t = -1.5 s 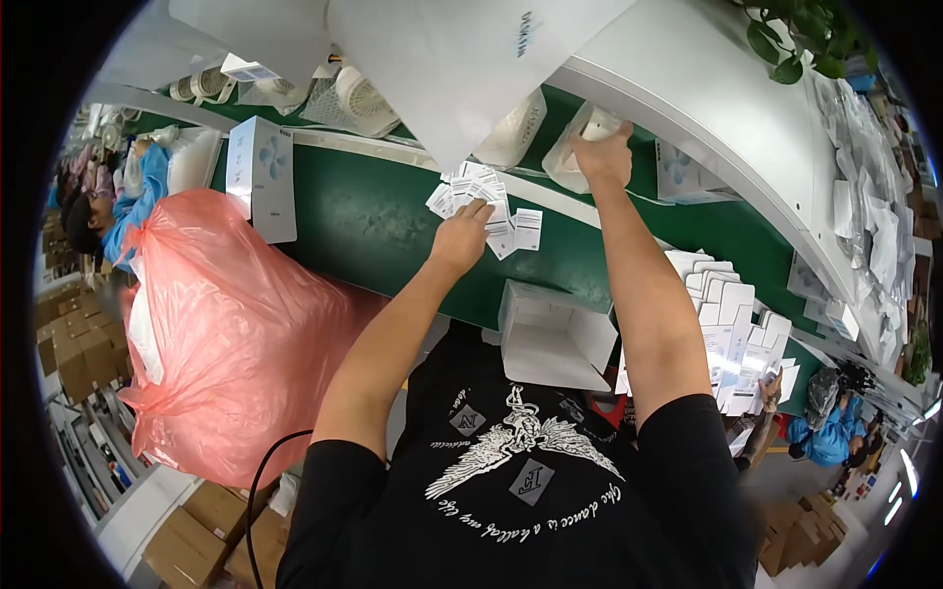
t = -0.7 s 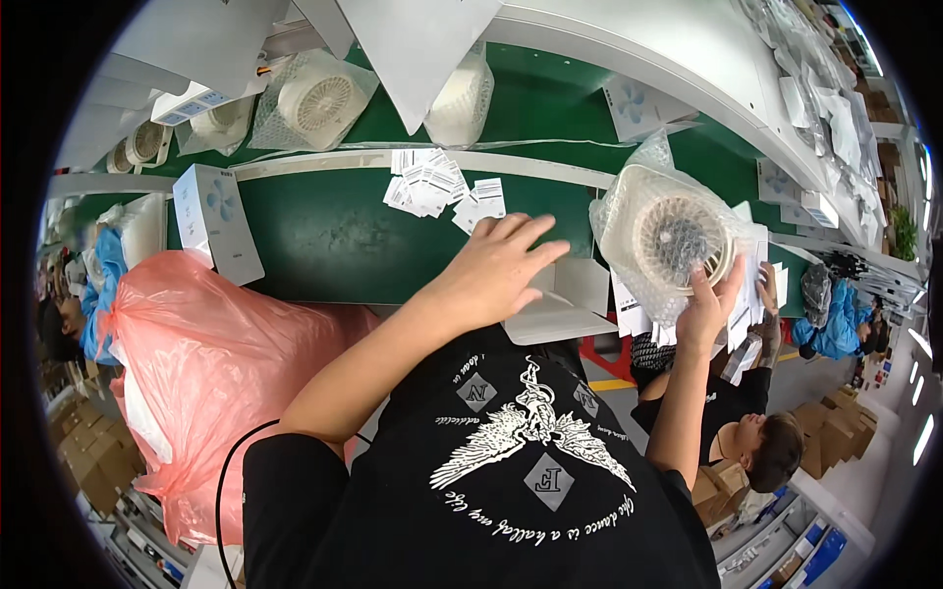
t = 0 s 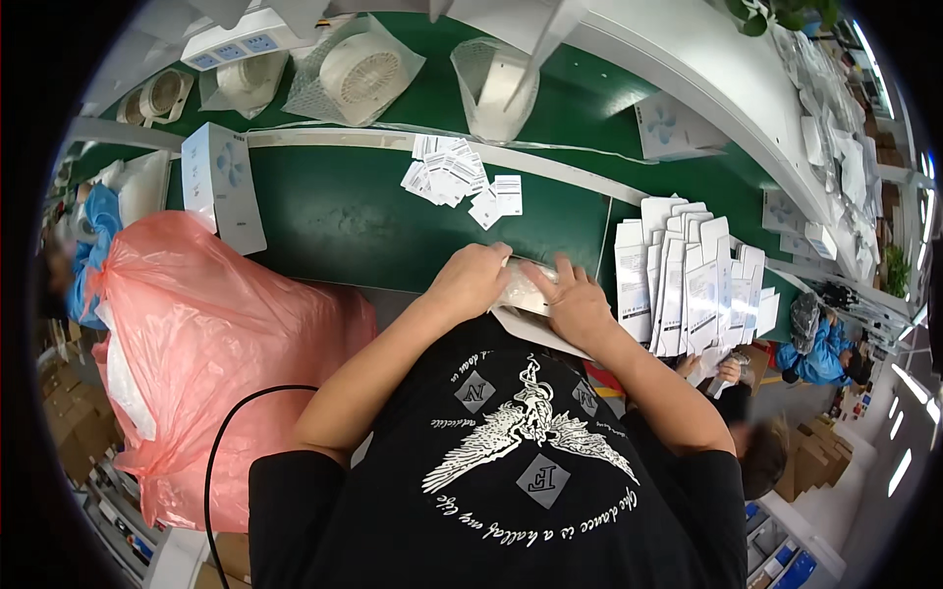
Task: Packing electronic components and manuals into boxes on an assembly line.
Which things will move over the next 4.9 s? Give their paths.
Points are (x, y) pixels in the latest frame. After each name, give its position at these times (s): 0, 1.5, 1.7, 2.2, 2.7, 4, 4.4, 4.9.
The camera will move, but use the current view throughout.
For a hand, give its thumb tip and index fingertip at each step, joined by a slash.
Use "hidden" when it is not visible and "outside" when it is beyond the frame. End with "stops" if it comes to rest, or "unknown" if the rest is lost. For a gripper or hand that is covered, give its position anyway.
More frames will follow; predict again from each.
bubble-wrapped white fan: (495, 88) (590, 122) (661, 194) (696, 307) (689, 275) (671, 270) stops
white and blue fan box: (536, 320) hidden (693, 147) stops
white and blue fan box: hidden (592, 284) (567, 286) stops
small white printed card: hidden hidden hidden hidden hidden (445, 192) (486, 224) (485, 219)
left hand: (503, 268)/(505, 253) (587, 298)/(571, 285) (499, 184)/(491, 182) (508, 205)/(510, 172) (507, 204)/(506, 189) (437, 213)/(439, 196) (473, 227)/(465, 231) outside/(568, 537)
right hand: (556, 300)/(529, 260) (600, 123)/(637, 96) (679, 217)/(714, 182) (707, 331)/(739, 317) (702, 298)/(729, 279) (690, 293)/(719, 275) (691, 292)/(720, 272) (698, 298)/(727, 273)

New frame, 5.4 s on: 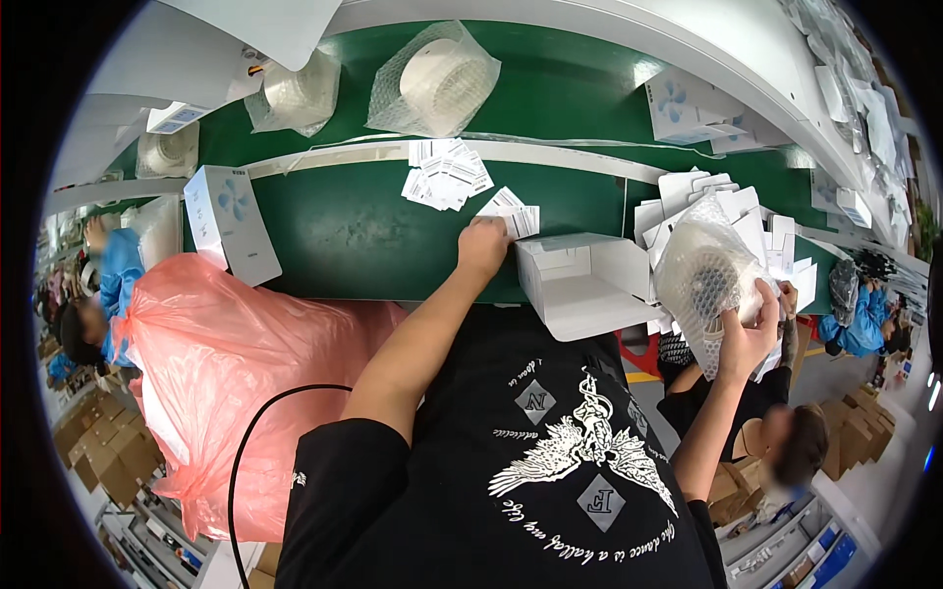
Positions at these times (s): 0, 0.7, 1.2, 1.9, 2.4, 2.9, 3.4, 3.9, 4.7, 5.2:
bubble-wrapped white fan: (707, 280) (719, 270) (657, 267) hidden hidden hidden hidden hidden hidden hidden
bubble-wrapped white fan: (438, 82) (438, 82) (438, 82) (438, 82) (438, 82) (506, 96) (660, 161) (707, 244) (708, 201) (553, 299)
white and blue fan box: (585, 283) (585, 283) (563, 300) (611, 192) (621, 77) (652, 89) stops
white and blue fan box: outside outside outside outside (269, 328) (567, 254) (584, 272) (584, 272) (584, 272) (578, 320)
small white printed card: hidden hidden hidden hidden hidden (497, 215) (516, 210) (508, 206) (585, 271) hidden
left hand: (507, 239)/(502, 221) (493, 210)/(488, 207) (539, 281)/(514, 241) (414, 126)/(281, 130) outside/(165, 573) (594, 317)/(588, 308) (507, 220)/(504, 214) (506, 219)/(498, 207) (559, 283)/(550, 236) (514, 254)/(516, 211)
right hand: (728, 303)/(755, 282) (741, 301)/(767, 274) (695, 333)/(735, 281) (623, 189)/(609, 151) (600, 89)/(612, 86) (495, 66)/(544, 61) (719, 178)/(708, 152) (747, 275)/(748, 237) (754, 255)/(788, 198) (596, 314)/(542, 296)

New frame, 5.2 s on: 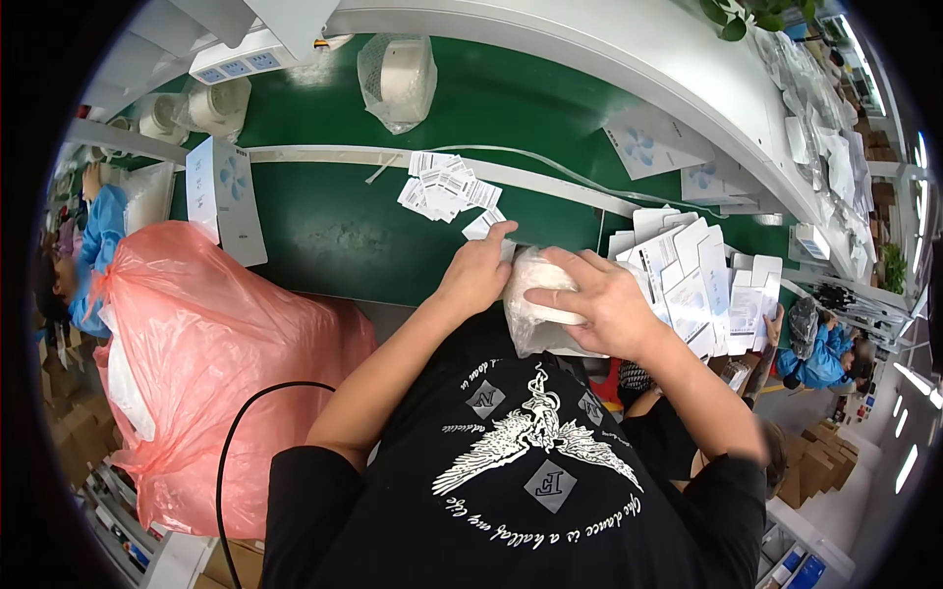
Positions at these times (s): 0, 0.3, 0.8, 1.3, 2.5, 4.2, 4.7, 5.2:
bubble-wrapped white fan: (398, 81) (398, 81) (398, 81) (398, 81) (591, 189) hidden hidden hidden
white and blue fan box: (557, 327) (532, 300) (595, 137) (685, 168) stops
white and blue fan box: hidden hidden outside (384, 277) (546, 291) (591, 131) (633, 135) (633, 135)
left hand: (501, 264)/(507, 225) (495, 268)/(502, 230) outside (324, 364)/(323, 326) (473, 251)/(473, 244) (430, 272)/(421, 263) (419, 289)/(412, 276) (659, 315)/(671, 296)
right hand: (576, 319)/(532, 297) (565, 315)/(531, 292) (616, 124)/(614, 102) (494, 120)/(506, 97) (647, 211)/(664, 174) (584, 117)/(594, 102) (655, 331)/(687, 312) (677, 356)/(685, 330)

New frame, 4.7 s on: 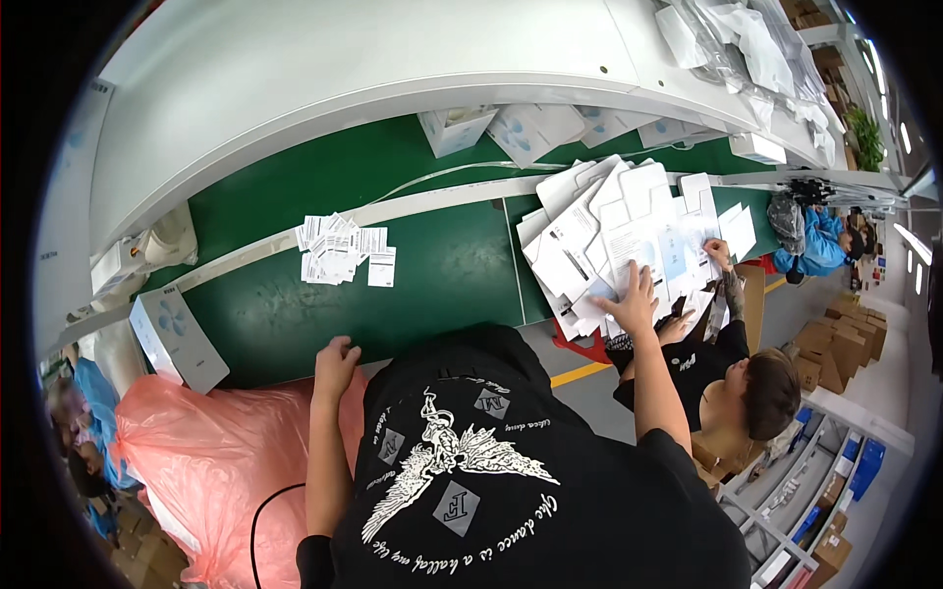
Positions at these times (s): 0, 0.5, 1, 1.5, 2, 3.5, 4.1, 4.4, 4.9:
white and blue fan box: (648, 250) (622, 257) (452, 279) (435, 335) (474, 332) (261, 380) (212, 354) (211, 337) (200, 351)
left hand: (356, 346)/(347, 335) (569, 315)/(574, 292) (423, 288)/(397, 294) (446, 366)/(385, 282) (468, 367)/(424, 303) (181, 337)/(179, 304) (175, 302)/(153, 306) (192, 294)/(163, 295) (475, 289)/(497, 253)
right hand: (608, 297)/(639, 265) (618, 339)/(615, 312) (514, 251)/(535, 241) (437, 306)/(451, 305) (532, 246)/(512, 234) (316, 398)/(260, 307) (533, 254)/(538, 224) (636, 251)/(676, 253) (672, 245)/(677, 255)

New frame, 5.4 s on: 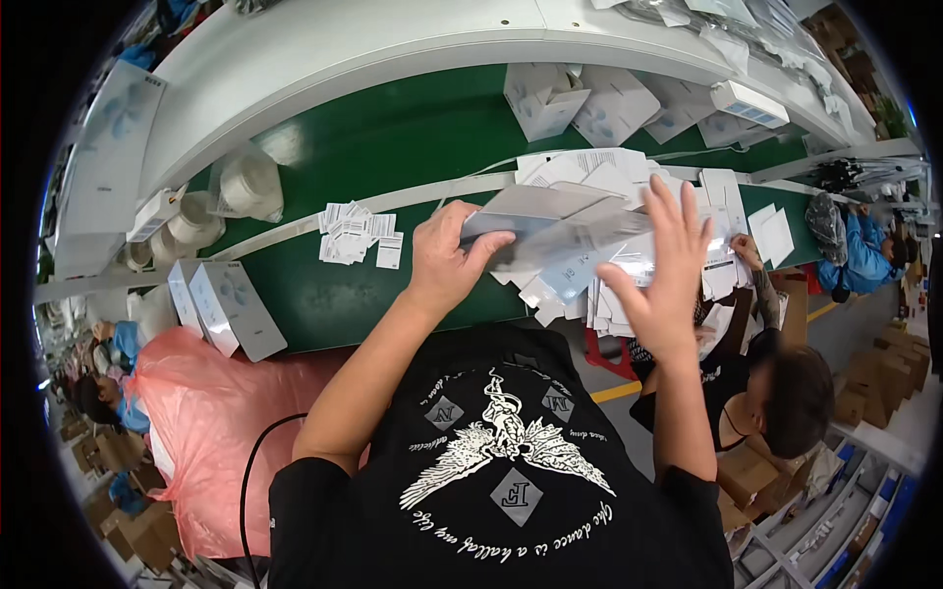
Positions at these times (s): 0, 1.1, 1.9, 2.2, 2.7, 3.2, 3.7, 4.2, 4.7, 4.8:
white and blue fan box: (567, 239) (344, 330) (352, 313) (251, 314) (236, 311) stops
white and blue fan box: hidden hidden hidden (566, 215) (568, 216) (527, 198) (435, 272) (421, 303) (411, 298) (405, 297)
left hand: (507, 238)/(488, 225) (379, 356)/(352, 301) (358, 317)/(320, 261) (250, 278)/(214, 278) (407, 257)/(400, 224) (459, 180)/(437, 164) (392, 308)/(351, 202) (373, 337)/(342, 251) (366, 325)/(354, 252) (364, 326)/(360, 258)
right hand: (611, 241)/(645, 199) (403, 286)/(404, 268) (452, 240)/(469, 232) (574, 228)/(586, 219) (582, 278)/(573, 251) (563, 206)/(589, 180) (395, 265)/(411, 277) (388, 278)/(442, 300) (391, 299)/(418, 292) (413, 260)/(439, 225)

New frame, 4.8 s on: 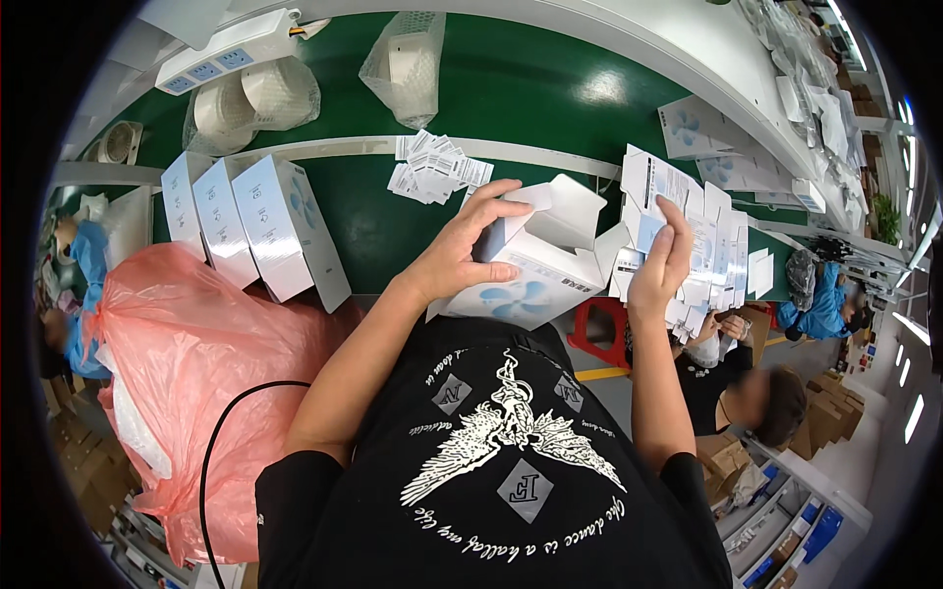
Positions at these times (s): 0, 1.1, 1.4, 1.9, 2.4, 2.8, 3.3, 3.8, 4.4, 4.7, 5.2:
white and blue fan box: (530, 258) (551, 255) (348, 240) (335, 249) stops
white and blue fan box: hidden hidden (707, 244) (694, 253) (674, 268) (620, 226) (524, 241) (594, 278) (569, 270) (570, 275) (498, 212)
left hand: (519, 282)/(532, 208) (553, 275)/(508, 194) (352, 190)/(283, 182) (375, 158)/(351, 130) (643, 246)/(657, 222) (599, 212)/(567, 188) (519, 228)/(474, 183) (570, 313)/(575, 214) (564, 287)/(560, 233) (571, 275)/(554, 219) (418, 190)/(423, 182)
right hand: (625, 235)/(626, 208) (598, 225)/(594, 211) (681, 215)/(705, 214) (718, 248)/(736, 258) (707, 250)/(702, 240) (611, 239)/(665, 205) (577, 226)/(593, 215) (583, 252)/(590, 258) (626, 231)/(610, 220) (600, 249)/(601, 234) (564, 190)/(565, 182)

